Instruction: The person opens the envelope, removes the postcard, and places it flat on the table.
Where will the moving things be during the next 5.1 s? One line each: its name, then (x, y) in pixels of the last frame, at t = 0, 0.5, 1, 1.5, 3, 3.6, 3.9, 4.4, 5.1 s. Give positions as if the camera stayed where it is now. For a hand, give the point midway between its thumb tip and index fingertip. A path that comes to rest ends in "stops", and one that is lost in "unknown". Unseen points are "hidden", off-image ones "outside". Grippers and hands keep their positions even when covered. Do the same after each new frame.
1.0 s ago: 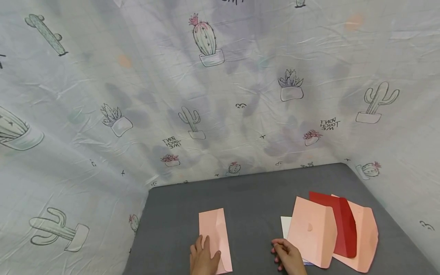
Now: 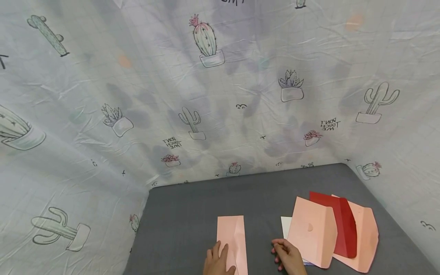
pink envelope: (232, 246) (236, 248) (241, 248) stops
left hand: (229, 259) (235, 262) (240, 262) (242, 262) (238, 260) stops
right hand: (271, 246) (271, 246) (271, 246) (270, 249) (248, 259) (250, 258) (252, 257) (258, 255) (261, 254)

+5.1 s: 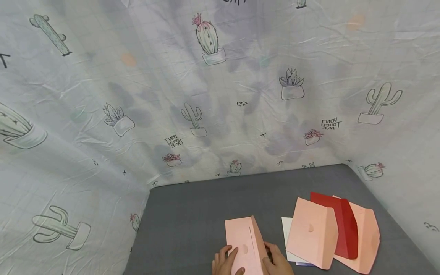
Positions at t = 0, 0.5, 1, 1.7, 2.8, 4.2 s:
left hand: (239, 260) (240, 258) (242, 256) (243, 254) (247, 260) (248, 257)

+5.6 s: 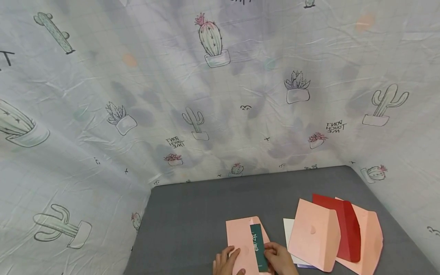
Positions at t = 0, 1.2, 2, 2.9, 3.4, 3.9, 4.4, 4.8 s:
dark green postcard: (258, 247) (261, 247) (265, 244) (270, 241) (271, 239) (275, 235) (282, 236) (288, 235)
right hand: (263, 253) (269, 252) (274, 249) (281, 246) (283, 244) (287, 241) (293, 241) (301, 242)

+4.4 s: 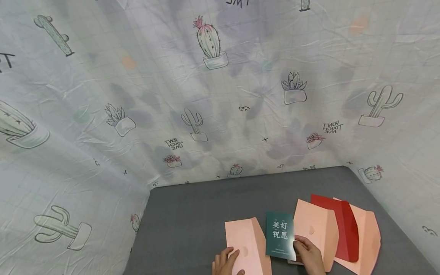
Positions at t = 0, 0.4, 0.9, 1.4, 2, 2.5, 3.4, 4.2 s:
dark green postcard: (280, 236) (287, 236) (291, 238) stops
right hand: (292, 242) (300, 242) (305, 245) (307, 246) (306, 248) (309, 250) (305, 246) (274, 252)

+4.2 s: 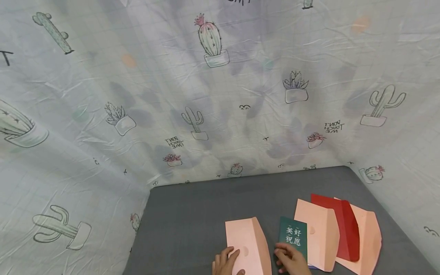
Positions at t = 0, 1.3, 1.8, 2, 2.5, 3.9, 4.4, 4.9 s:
pink envelope: (244, 248) (244, 248) (245, 247) (247, 247) (253, 242) (290, 227) (297, 230) hidden
left hand: (240, 262) (240, 261) (238, 259) (237, 258) (233, 254) (236, 264) (237, 264) unknown
right hand: (275, 252) (263, 262) (265, 260) (267, 257) (275, 251) (312, 238) (320, 241) unknown

